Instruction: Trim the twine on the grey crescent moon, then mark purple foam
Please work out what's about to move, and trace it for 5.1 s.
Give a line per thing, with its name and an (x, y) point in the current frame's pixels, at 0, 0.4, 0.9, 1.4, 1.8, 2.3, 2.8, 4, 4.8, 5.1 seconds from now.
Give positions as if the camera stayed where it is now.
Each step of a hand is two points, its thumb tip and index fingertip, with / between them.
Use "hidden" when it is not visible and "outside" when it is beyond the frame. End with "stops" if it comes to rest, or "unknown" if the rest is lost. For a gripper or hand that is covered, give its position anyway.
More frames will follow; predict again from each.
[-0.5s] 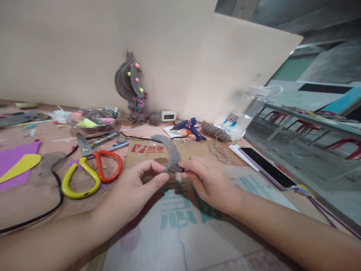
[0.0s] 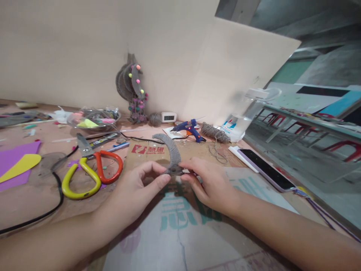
grey twine-wrapped crescent moon: (174, 152) (174, 154) (174, 152) (173, 154) (174, 153) (174, 152) (173, 153) (175, 155) (177, 160) (176, 166)
small metal thread snips: (185, 172) (183, 173) (184, 172) (183, 172) (184, 171) (184, 171) (182, 172) (182, 174) (193, 167) (198, 165)
left hand: (170, 175)/(168, 179) (170, 176)/(167, 180) (169, 174)/(167, 177) (169, 176)/(166, 178) (170, 176)/(168, 180) (170, 176)/(166, 179) (169, 176)/(166, 179) (171, 177)/(167, 180) (176, 183)/(173, 191) (172, 177)/(164, 196)
right hand: (185, 176)/(179, 168) (184, 174)/(180, 170) (185, 175)/(181, 169) (184, 173)/(180, 169) (185, 174)/(180, 168) (185, 175)/(180, 168) (185, 174)/(180, 169) (184, 176)/(179, 172) (181, 167)/(185, 177) (186, 163)/(194, 179)

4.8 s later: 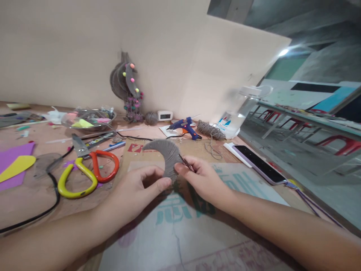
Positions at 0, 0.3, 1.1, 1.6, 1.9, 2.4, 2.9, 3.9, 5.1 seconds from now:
grey twine-wrapped crescent moon: (171, 157) (170, 163) (169, 161) (166, 162) (166, 163) (162, 172) (168, 171) (165, 174) (160, 165)
small metal thread snips: (187, 163) (191, 161) (191, 162) (186, 173) (188, 167) (180, 172) (188, 165) (183, 174) (195, 151)
left hand: (171, 179)/(168, 187) (167, 173)/(159, 192) (170, 182)/(157, 192) (167, 174)/(153, 187) (167, 176)/(154, 190) (166, 189)/(180, 187) (168, 176)/(169, 190) (171, 175)/(177, 177) (167, 171)/(171, 170)
right hand: (175, 164)/(180, 174) (179, 159)/(188, 175) (178, 160)/(185, 174) (172, 171)/(177, 178) (175, 166)/(185, 180) (166, 179)/(170, 171) (174, 165)/(185, 180) (167, 176)/(178, 182) (195, 153)/(187, 155)

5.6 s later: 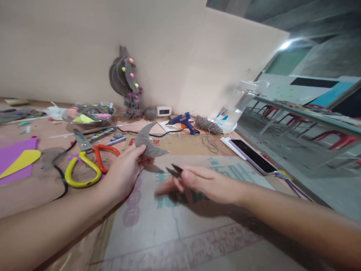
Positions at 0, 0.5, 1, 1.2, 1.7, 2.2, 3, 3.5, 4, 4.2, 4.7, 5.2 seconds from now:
grey twine-wrapped crescent moon: (144, 142) (152, 148) (161, 156) (162, 157) (161, 156) (161, 156) (163, 158) stops
small metal thread snips: (177, 172) (185, 150) (178, 160) (177, 162) (177, 163) stops
left hand: (148, 146)/(152, 144) (158, 152)/(161, 153) (166, 162)/(170, 161) (167, 164)/(171, 160) (168, 165)/(171, 163) (169, 166)/(173, 160) (169, 166)/(173, 165) (168, 167)/(171, 166) (168, 168)/(172, 165) (168, 167)/(171, 168) (168, 168)/(169, 170) (168, 168)/(173, 165)
right hand: (182, 173)/(172, 196) (186, 152)/(174, 156) (180, 163)/(175, 156) (180, 166)/(176, 158) (179, 166)/(175, 159) (179, 167)/(175, 161) stops

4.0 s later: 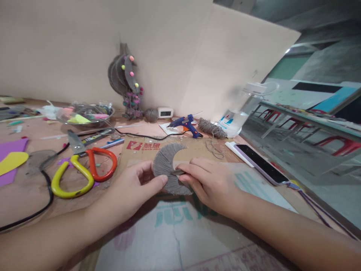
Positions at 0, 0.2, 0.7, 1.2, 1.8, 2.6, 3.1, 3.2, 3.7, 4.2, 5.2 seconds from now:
grey twine-wrapped crescent moon: (164, 166) (163, 166) (164, 168) (164, 168) (168, 170) (171, 178) (170, 179) (170, 178) (172, 179) (163, 169) (163, 172)
small metal thread snips: (178, 172) (179, 172) (178, 174) (178, 173) (193, 170) (190, 169) (190, 172) (193, 168) (191, 164) (180, 171) (178, 172)
left hand: (169, 177)/(174, 173) (168, 176)/(172, 177) (169, 177)/(170, 179) (170, 178)/(174, 173) (171, 181)/(174, 182) (174, 180)/(179, 180) (174, 181)/(177, 181) (175, 181)/(179, 179) (177, 184)/(184, 178) (169, 172)/(171, 174) (171, 176)/(175, 171)
right hand: (181, 177)/(178, 170) (183, 178)/(179, 169) (181, 177)/(177, 170) (182, 176)/(178, 170) (178, 177)/(180, 167) (175, 176)/(180, 182) (175, 179)/(179, 185) (178, 174)/(180, 177) (180, 169)/(183, 179) (184, 176)/(176, 165) (183, 175)/(175, 167)

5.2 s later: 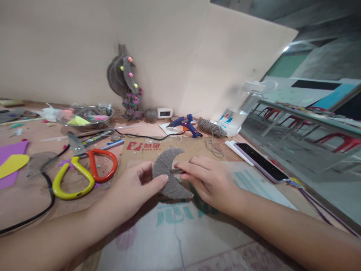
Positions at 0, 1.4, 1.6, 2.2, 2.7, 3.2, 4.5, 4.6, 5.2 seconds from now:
grey twine-wrapped crescent moon: (164, 172) (164, 170) (162, 166) (161, 161) (162, 164) (158, 162) (169, 179) stops
small metal thread snips: (178, 172) (181, 169) (189, 173) (190, 178) (192, 179) (193, 168) (188, 171) (188, 173) (189, 174)
left hand: (171, 176)/(175, 171) (171, 174)/(175, 173) (169, 171)/(173, 172) (171, 174)/(168, 182) (161, 162)/(163, 184) (166, 170)/(164, 186) (174, 178)/(176, 186) (174, 179)/(176, 188) (174, 179)/(178, 180)
right hand: (183, 175)/(175, 167) (185, 173)/(179, 167) (177, 180)/(184, 181) (177, 180)/(182, 185) (178, 183)/(183, 187) (181, 172)/(184, 183) (177, 180)/(185, 186) (176, 182)/(179, 185) (177, 179)/(180, 182)

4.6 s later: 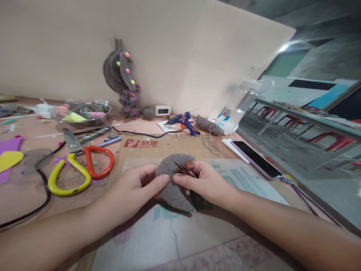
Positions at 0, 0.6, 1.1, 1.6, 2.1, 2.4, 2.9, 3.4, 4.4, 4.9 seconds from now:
grey twine-wrapped crescent moon: (166, 176) (165, 175) (159, 170) (158, 171) stops
small metal thread snips: (185, 169) (185, 170) (177, 171) stops
left hand: (171, 176)/(173, 184) (170, 176)/(174, 176) (166, 168)/(172, 168) (165, 171)/(173, 166) (165, 170)/(173, 166) (163, 171)/(172, 166) (164, 170)/(172, 165) (165, 172)/(174, 166) stops
right hand: (173, 178)/(176, 181) (174, 175)/(177, 178) (181, 174)/(173, 166) (180, 174)/(174, 168) (177, 174)/(173, 171) stops

